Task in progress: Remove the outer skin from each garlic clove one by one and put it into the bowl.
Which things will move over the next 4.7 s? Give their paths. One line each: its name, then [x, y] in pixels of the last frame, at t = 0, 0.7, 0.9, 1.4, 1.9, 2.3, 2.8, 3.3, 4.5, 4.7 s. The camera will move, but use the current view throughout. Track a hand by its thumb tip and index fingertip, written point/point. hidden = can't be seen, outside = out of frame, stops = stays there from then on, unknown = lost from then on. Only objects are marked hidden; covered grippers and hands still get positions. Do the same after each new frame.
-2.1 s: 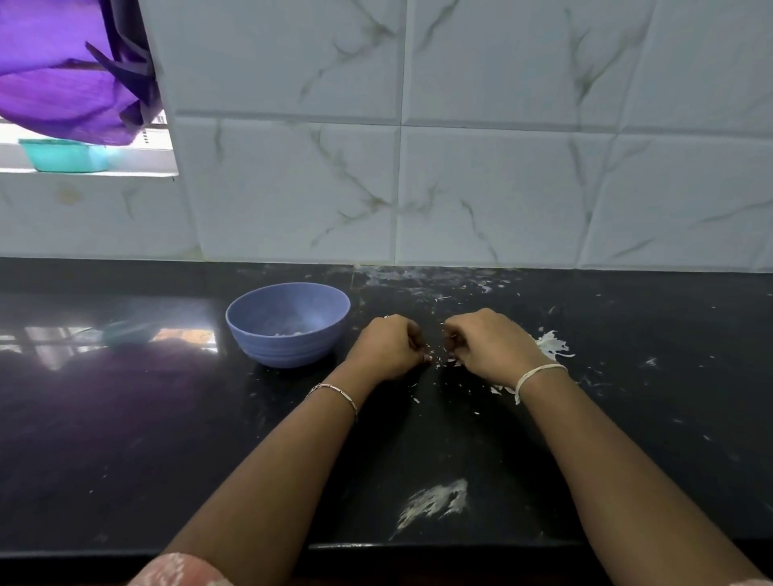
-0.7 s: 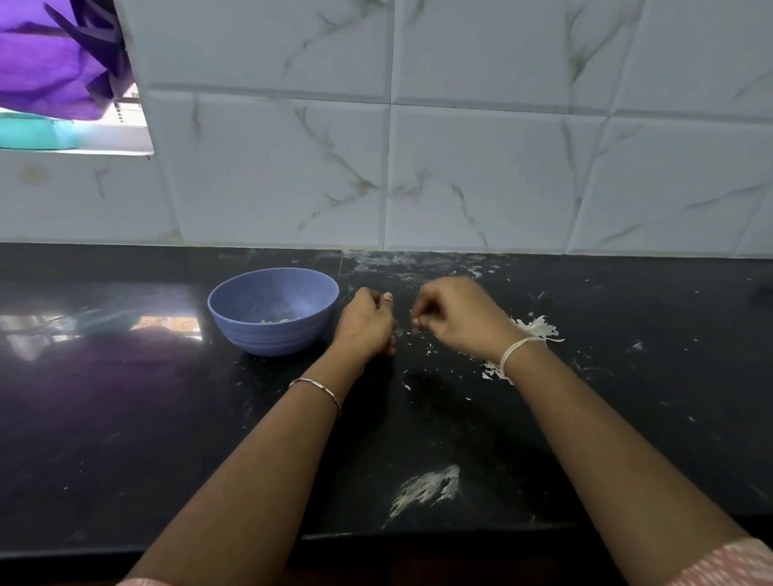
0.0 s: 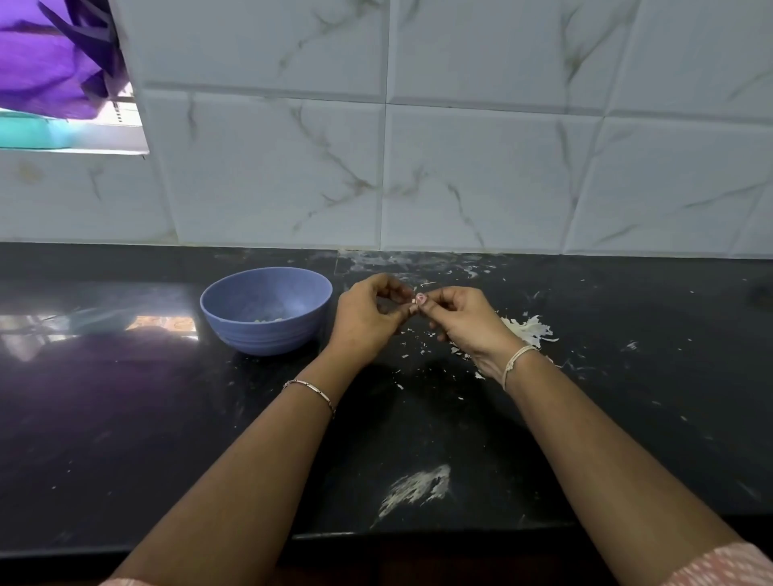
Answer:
small garlic clove: [414, 302] [412, 305] [414, 306] [412, 302] [410, 299] [411, 297] [420, 289] [410, 276] [421, 288] [420, 288]
left hand: [416, 307]/[409, 296] [408, 306]/[410, 295] [412, 306]/[411, 297] [407, 305]/[411, 299] [410, 302]/[413, 303] [413, 297]/[411, 298] [416, 291]/[423, 284] [410, 277]/[408, 270] [422, 292]/[420, 291] [419, 292]/[419, 289]
right hand: [417, 297]/[415, 305] [412, 303]/[412, 305] [415, 304]/[415, 308] [415, 300]/[412, 303] [419, 292]/[419, 291] [414, 296]/[414, 297] [419, 290]/[419, 292] [419, 306]/[420, 310] [429, 283]/[424, 288] [425, 283]/[419, 288]

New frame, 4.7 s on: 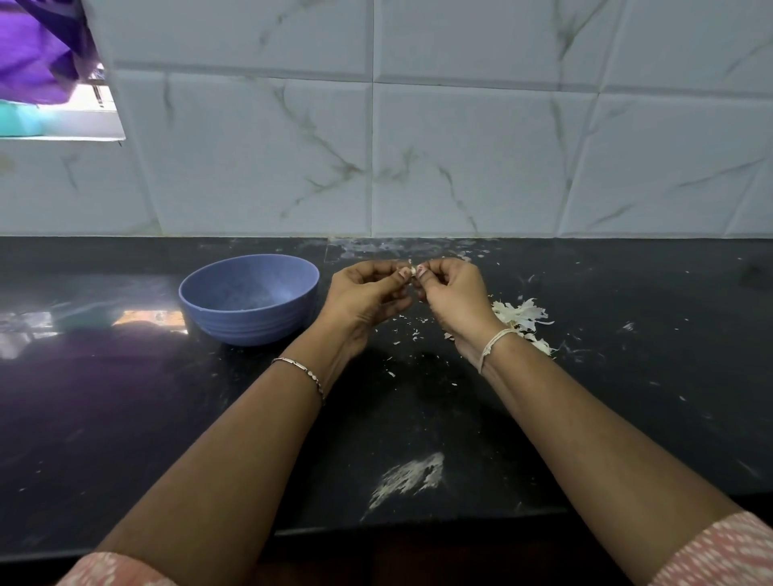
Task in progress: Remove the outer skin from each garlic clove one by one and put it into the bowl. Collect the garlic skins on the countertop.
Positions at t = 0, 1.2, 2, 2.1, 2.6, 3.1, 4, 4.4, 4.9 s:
small garlic clove: [411, 272] [394, 261] hidden hidden hidden hidden hidden hidden hidden
heap of papery white garlic skins: [516, 323] [516, 323] [516, 323] [516, 323] [516, 323] [516, 323] [472, 281] [448, 281] [443, 283]
left hand: [410, 276]/[410, 273] [390, 263]/[390, 261] [317, 228]/[307, 243] [359, 223]/[333, 258] [450, 316]/[440, 302] [439, 308]/[438, 308] [451, 293]/[467, 302] [426, 288]/[448, 294] [412, 297]/[433, 289]
right hand: [416, 267]/[410, 272] [455, 297]/[459, 299] [475, 291]/[459, 292] [466, 295]/[451, 288] [461, 288]/[465, 299] [500, 280]/[488, 276] [450, 320]/[462, 287] [443, 325]/[439, 314] [441, 308]/[452, 324]

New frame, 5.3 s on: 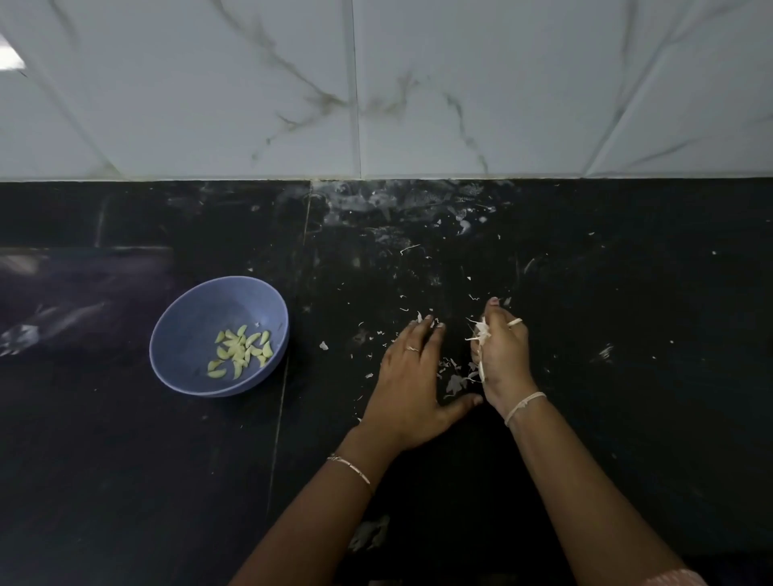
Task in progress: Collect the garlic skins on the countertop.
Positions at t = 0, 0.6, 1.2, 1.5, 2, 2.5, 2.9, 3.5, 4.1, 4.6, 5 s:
heap of papery white garlic skins: [482, 340] [519, 352] [525, 356] [456, 362] [256, 435] outside outside outside outside stops
left hand: [480, 394]/[442, 322] [470, 363]/[468, 353] [459, 359]/[477, 352] [407, 337]/[425, 345] [140, 439]/[178, 436] outside outside outside outside outside outside
right hand: [492, 299]/[489, 327] [537, 317]/[527, 339] [532, 324]/[539, 344] [486, 314]/[465, 335] [232, 396]/[184, 425] outside outside outside outside outside outside

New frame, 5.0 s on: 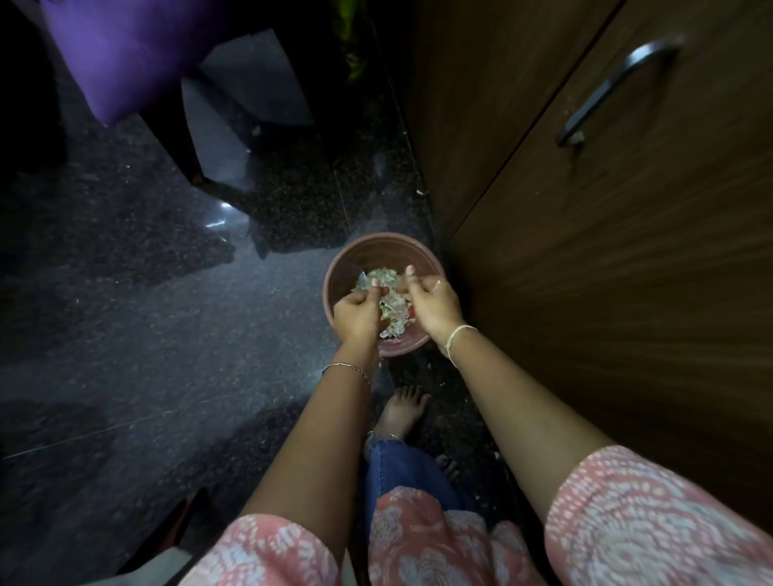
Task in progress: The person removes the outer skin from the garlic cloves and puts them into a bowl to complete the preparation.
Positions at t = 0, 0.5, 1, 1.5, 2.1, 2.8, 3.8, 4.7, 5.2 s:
left hand: [376, 280]/[386, 302] [495, 266]/[501, 255] unknown
right hand: [402, 270]/[396, 295] [547, 274]/[511, 252] unknown

